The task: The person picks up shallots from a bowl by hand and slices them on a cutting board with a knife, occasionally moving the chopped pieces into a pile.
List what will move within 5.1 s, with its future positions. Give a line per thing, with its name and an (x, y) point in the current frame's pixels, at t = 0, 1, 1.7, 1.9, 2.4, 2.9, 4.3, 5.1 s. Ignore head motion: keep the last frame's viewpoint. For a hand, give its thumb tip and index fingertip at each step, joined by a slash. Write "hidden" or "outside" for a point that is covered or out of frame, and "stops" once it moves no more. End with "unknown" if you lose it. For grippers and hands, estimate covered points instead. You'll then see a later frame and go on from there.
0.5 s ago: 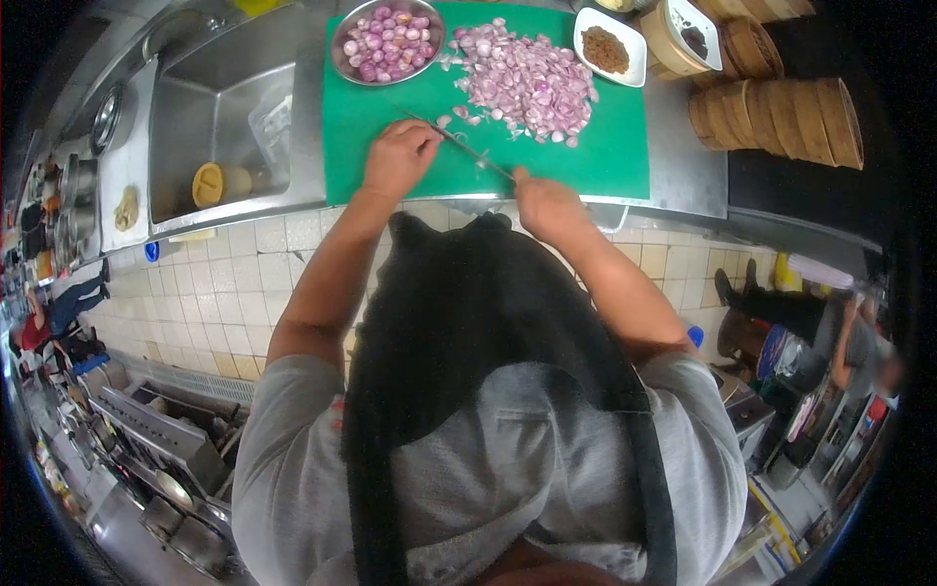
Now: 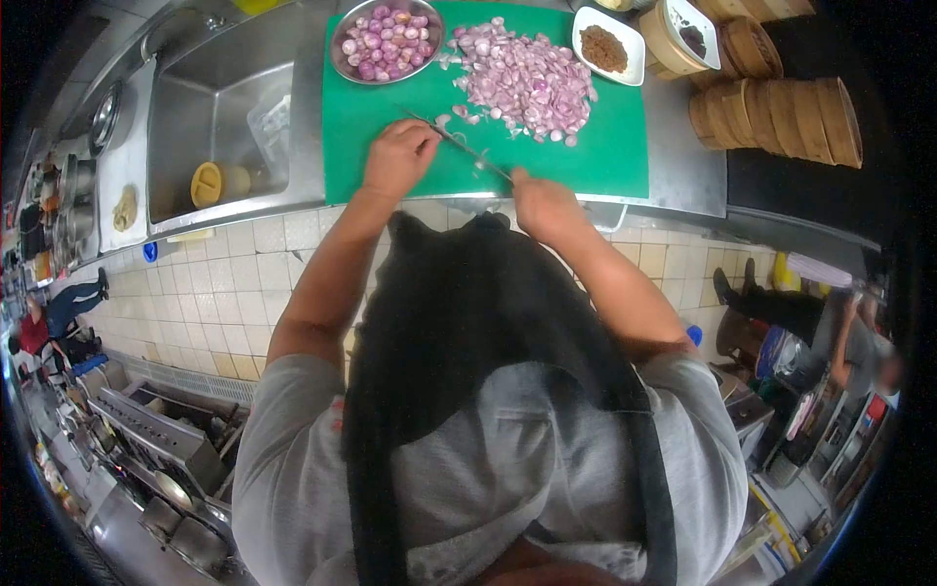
kitchen knife: (468, 149) (467, 151) (487, 137) (472, 157) (471, 162) (541, 126) (512, 192) (524, 156)
left hand: (432, 138)/(431, 136) (432, 138)/(432, 136) (442, 138)/(439, 134) (409, 130)/(404, 128) (381, 128)/(380, 120) (521, 174)/(526, 125) (423, 25)/(420, 13) (413, 16)/(405, 2)
right hand: (526, 191)/(521, 183) (528, 194)/(526, 188) (530, 181)/(537, 174) (532, 202)/(529, 185) (532, 203)/(533, 189) (577, 160)/(576, 141) (566, 224)/(565, 220) (569, 204)/(569, 203)

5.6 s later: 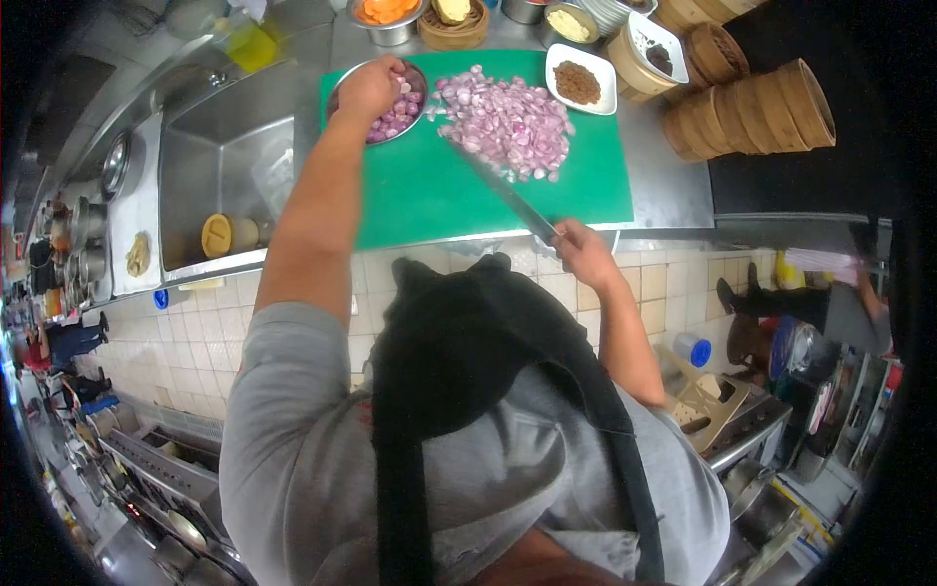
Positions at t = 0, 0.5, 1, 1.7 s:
left hand: (397, 79)/(395, 69) (399, 98)/(398, 86) (400, 101)/(404, 91) (418, 119)/(409, 107)

